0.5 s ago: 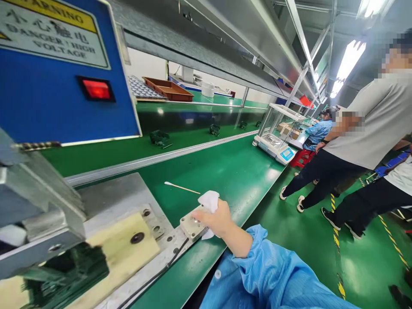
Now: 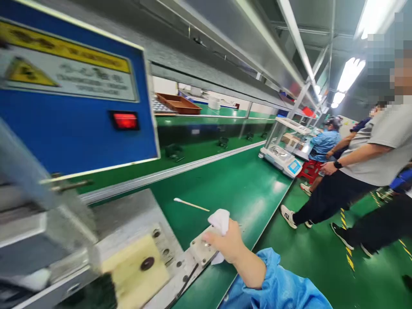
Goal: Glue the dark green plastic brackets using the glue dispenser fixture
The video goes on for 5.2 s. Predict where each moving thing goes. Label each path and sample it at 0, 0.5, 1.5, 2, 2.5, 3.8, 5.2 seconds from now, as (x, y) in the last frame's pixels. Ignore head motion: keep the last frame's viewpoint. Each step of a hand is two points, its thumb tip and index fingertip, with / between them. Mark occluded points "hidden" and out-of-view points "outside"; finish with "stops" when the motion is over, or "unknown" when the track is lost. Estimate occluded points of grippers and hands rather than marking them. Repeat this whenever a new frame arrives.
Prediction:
dark green plastic bracket: (91, 294) (91, 294) outside outside hidden hidden outside
white wiping cloth: (223, 224) (227, 226) (232, 222) (232, 223) hidden hidden hidden

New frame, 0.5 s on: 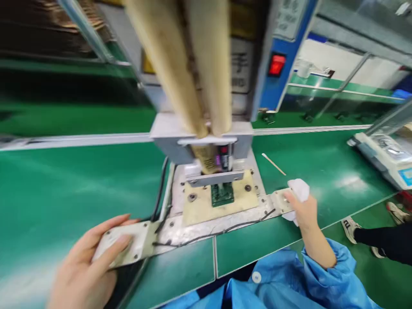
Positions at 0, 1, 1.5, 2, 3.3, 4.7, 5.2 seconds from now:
dark green plastic bracket: (222, 193) (221, 189) (212, 239) outside (222, 302) (178, 116) (186, 116)
dark green plastic bracket: hidden hidden hidden hidden hidden outside (17, 109)
white wiping cloth: (298, 192) (302, 191) (304, 192) outside outside hidden hidden
right hand: (285, 192)/(289, 187) (288, 193)/(295, 186) (292, 191)/(299, 186) unknown

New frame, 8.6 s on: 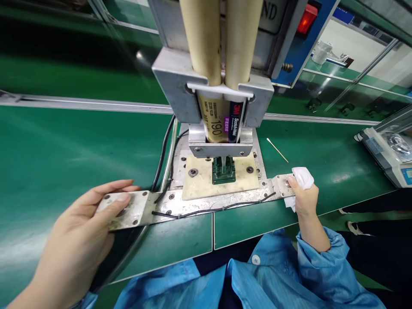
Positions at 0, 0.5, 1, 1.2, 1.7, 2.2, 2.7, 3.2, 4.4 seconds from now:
dark green plastic bracket: (223, 170) (223, 170) (223, 170) (223, 170) (223, 170) (223, 170) (223, 170) (223, 170) (219, 194)
left hand: (135, 191)/(132, 182) (138, 191)/(134, 182) (137, 192)/(132, 184) (137, 192)/(132, 184) (137, 193)/(132, 184) (136, 193)/(132, 184) (136, 193)/(132, 185) (137, 191)/(133, 184) (231, 180)/(212, 191)

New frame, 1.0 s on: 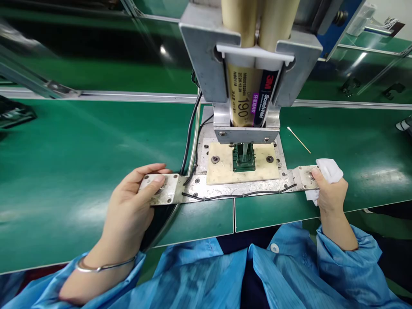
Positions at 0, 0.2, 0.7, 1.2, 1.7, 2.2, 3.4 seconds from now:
dark green plastic bracket: (243, 158) (243, 158) (243, 158) (243, 158) (243, 158) (243, 158) (240, 180)
left hand: (169, 174)/(164, 166) (168, 174)/(164, 166) (168, 174)/(164, 166) (168, 174)/(164, 166) (168, 174)/(164, 167) (168, 173)/(165, 166) (252, 167)/(233, 177)

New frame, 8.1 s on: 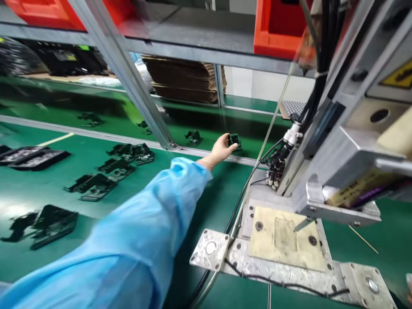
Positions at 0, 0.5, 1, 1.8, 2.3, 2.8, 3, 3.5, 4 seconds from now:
dark green plastic bracket: (193, 137) (203, 141) (216, 145) (288, 224) stops
white wiping cloth: hidden hidden outside outside (407, 283) (393, 279) (393, 278) (394, 279) (395, 281)

